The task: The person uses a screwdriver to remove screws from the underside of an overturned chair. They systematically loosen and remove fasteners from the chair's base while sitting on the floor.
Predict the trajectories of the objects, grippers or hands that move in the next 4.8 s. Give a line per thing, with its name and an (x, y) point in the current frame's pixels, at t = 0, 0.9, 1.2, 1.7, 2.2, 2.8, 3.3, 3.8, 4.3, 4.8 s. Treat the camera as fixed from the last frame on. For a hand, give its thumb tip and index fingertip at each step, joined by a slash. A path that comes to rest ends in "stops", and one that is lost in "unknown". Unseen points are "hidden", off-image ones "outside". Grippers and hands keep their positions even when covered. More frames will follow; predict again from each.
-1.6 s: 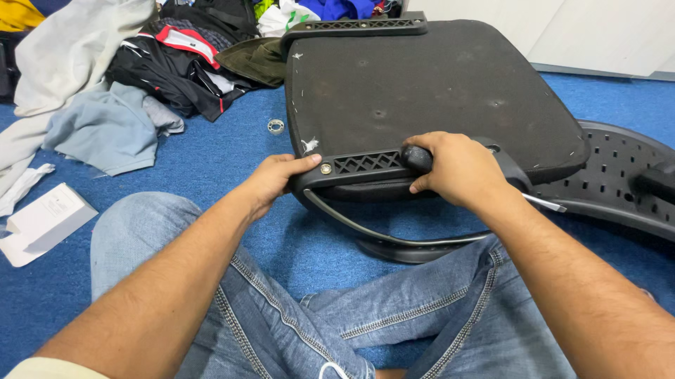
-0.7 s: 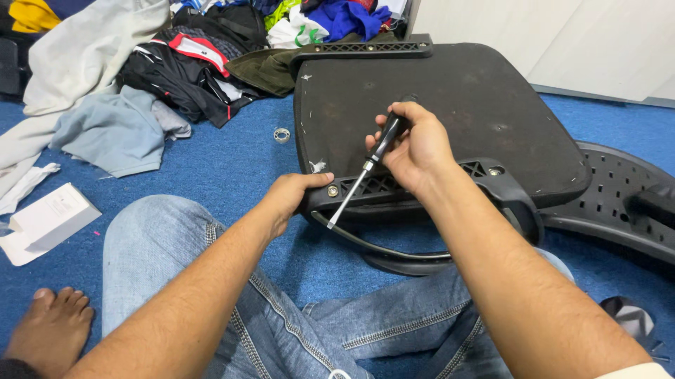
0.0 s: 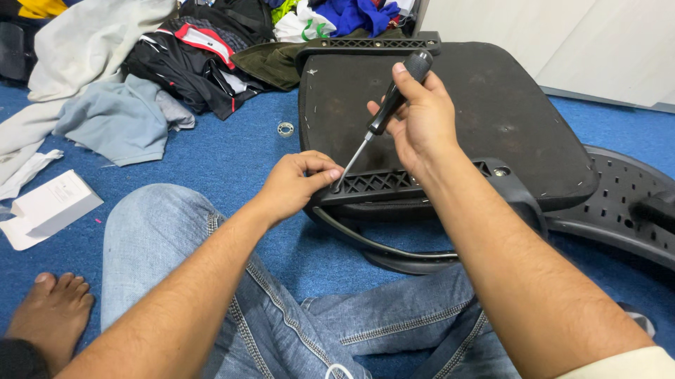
black-handled screwdriver: (384, 116) (354, 104) (337, 104) (330, 107) (332, 107) (337, 103) (332, 111) (324, 110) (324, 115) (329, 117)
left hand: (337, 174)/(341, 175) (335, 178)/(336, 175) (331, 180)/(331, 177) (331, 180)/(334, 177) (330, 178)/(330, 176) (328, 178)/(329, 175) (327, 182)/(326, 179) (326, 182)/(334, 180) stops
right hand: (400, 68)/(400, 72) (359, 64)/(360, 33) (327, 75)/(329, 28) (311, 84)/(316, 33) (317, 87)/(322, 36) (306, 63)/(334, 19) (316, 87)/(312, 36) (302, 88)/(304, 41) (302, 96)/(311, 40) (302, 97)/(307, 51)

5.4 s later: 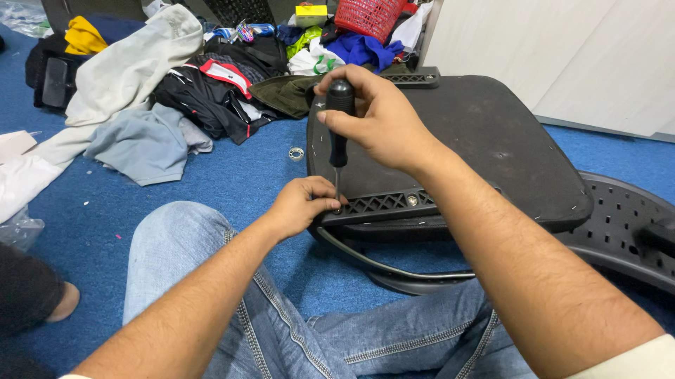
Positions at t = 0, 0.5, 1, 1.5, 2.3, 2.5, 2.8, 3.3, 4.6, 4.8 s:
left hand: (338, 206)/(343, 203) (335, 198)/(344, 198) (334, 201)/(343, 201) (325, 171)/(339, 158) (338, 153)/(354, 148) (340, 152)/(352, 148) (338, 150)/(353, 146) (335, 162)/(351, 151) (329, 202)/(328, 207) (331, 201)/(329, 209)
right hand: (321, 118)/(319, 85) (311, 116)/(327, 81) (312, 114)/(328, 77) (315, 122)/(330, 92) (313, 117)/(332, 100) (310, 111)/(332, 76) (311, 111)/(334, 80) (315, 128)/(330, 108) (340, 139)/(339, 116) (344, 139)/(334, 120)

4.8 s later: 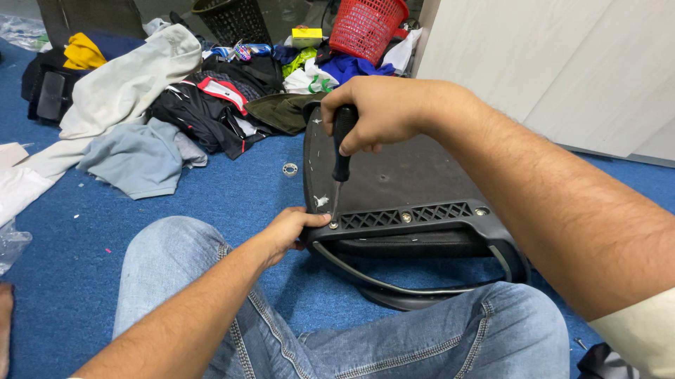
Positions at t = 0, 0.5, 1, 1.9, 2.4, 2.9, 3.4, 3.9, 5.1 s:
black-handled screwdriver: (342, 162) (335, 166) (346, 166) (348, 168) (339, 167) (352, 168) (352, 167) (353, 172) (348, 166)
right hand: (344, 156)/(335, 138) (315, 154)/(318, 141) (319, 131)/(359, 128) (324, 133)/(359, 130) (351, 169)/(322, 144) (354, 168)/(358, 140) (368, 167)/(347, 146) (359, 169)/(365, 148) (326, 137)/(352, 126)

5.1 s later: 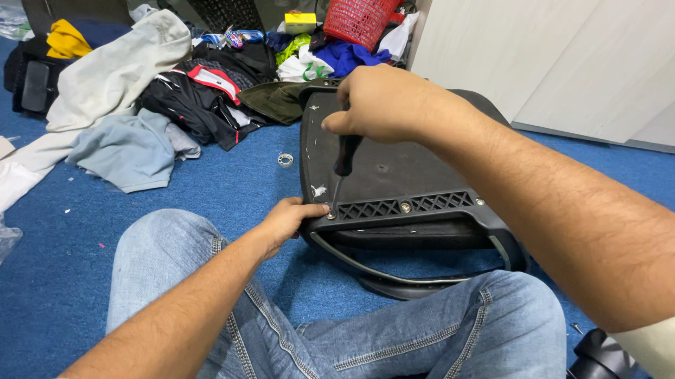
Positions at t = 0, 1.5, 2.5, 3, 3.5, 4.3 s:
black-handled screwdriver: (345, 157) (346, 158) (350, 160) (349, 164) (369, 167) (370, 168)
right hand: (322, 127)/(348, 115) (328, 146)/(358, 130) (329, 140)/(367, 129) (369, 161)/(355, 161) (369, 157)/(388, 145) (367, 155)/(381, 146)

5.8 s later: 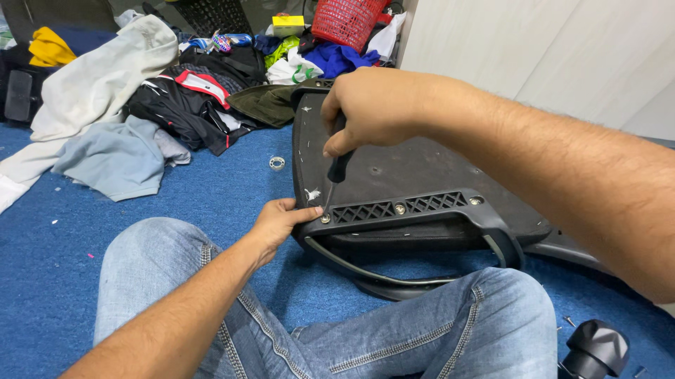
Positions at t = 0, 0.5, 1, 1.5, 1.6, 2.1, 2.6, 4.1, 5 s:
black-handled screwdriver: (339, 164) (343, 164) (341, 160) (341, 163) (345, 163) (441, 117) (498, 147) (411, 198) (529, 225)
left hand: (319, 211)/(320, 212) (320, 209)/(321, 211) (320, 210)/(320, 211) (323, 211)/(321, 213) (323, 210)/(322, 211) (326, 214)/(322, 213) (364, 216)/(354, 181) (393, 198)/(394, 206) (468, 187)/(462, 200)
right hand: (334, 156)/(342, 138) (336, 160)/(313, 129) (328, 146)/(338, 124) (369, 140)/(339, 150) (379, 137)/(335, 140) (459, 93)/(458, 93) (528, 102)/(521, 129) (401, 210)/(406, 201) (497, 179)/(501, 182)

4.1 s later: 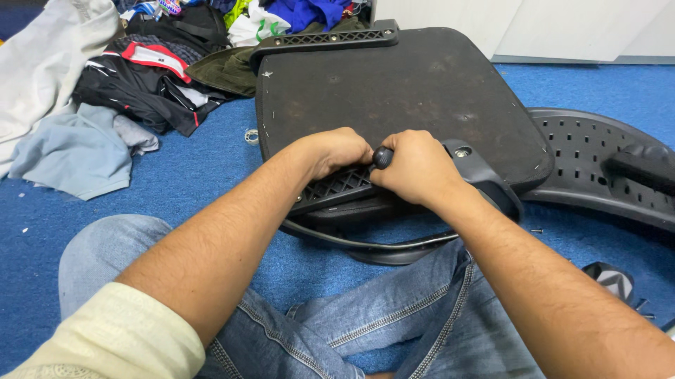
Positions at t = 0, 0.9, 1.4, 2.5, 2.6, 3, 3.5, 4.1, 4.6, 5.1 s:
black-handled screwdriver: (386, 159) (515, 172) (512, 164) (566, 174) (581, 181) (577, 181) (469, 145) (367, 145) (382, 113) (422, 77)
black office chair: (406, 121) (406, 121) (406, 121) (406, 121) (406, 121) (406, 121) (406, 121) (406, 121) (411, 134) (407, 124)
left hand: (370, 161)/(372, 169) (449, 138)/(445, 153) (454, 139)/(453, 152) (446, 149)/(450, 137) (443, 152)/(446, 141) (415, 151)/(417, 137) (411, 167)/(404, 154) (261, 159)/(261, 176) (299, 182)/(313, 186) (287, 142)/(309, 146)
right hand: (376, 174)/(382, 163) (480, 125)/(484, 129) (473, 150)/(474, 150) (521, 141)/(529, 147) (539, 158)/(547, 163) (546, 172)/(569, 188) (434, 81)/(445, 96) (371, 83)/(371, 102) (390, 80)/(399, 68) (440, 41)/(457, 17)

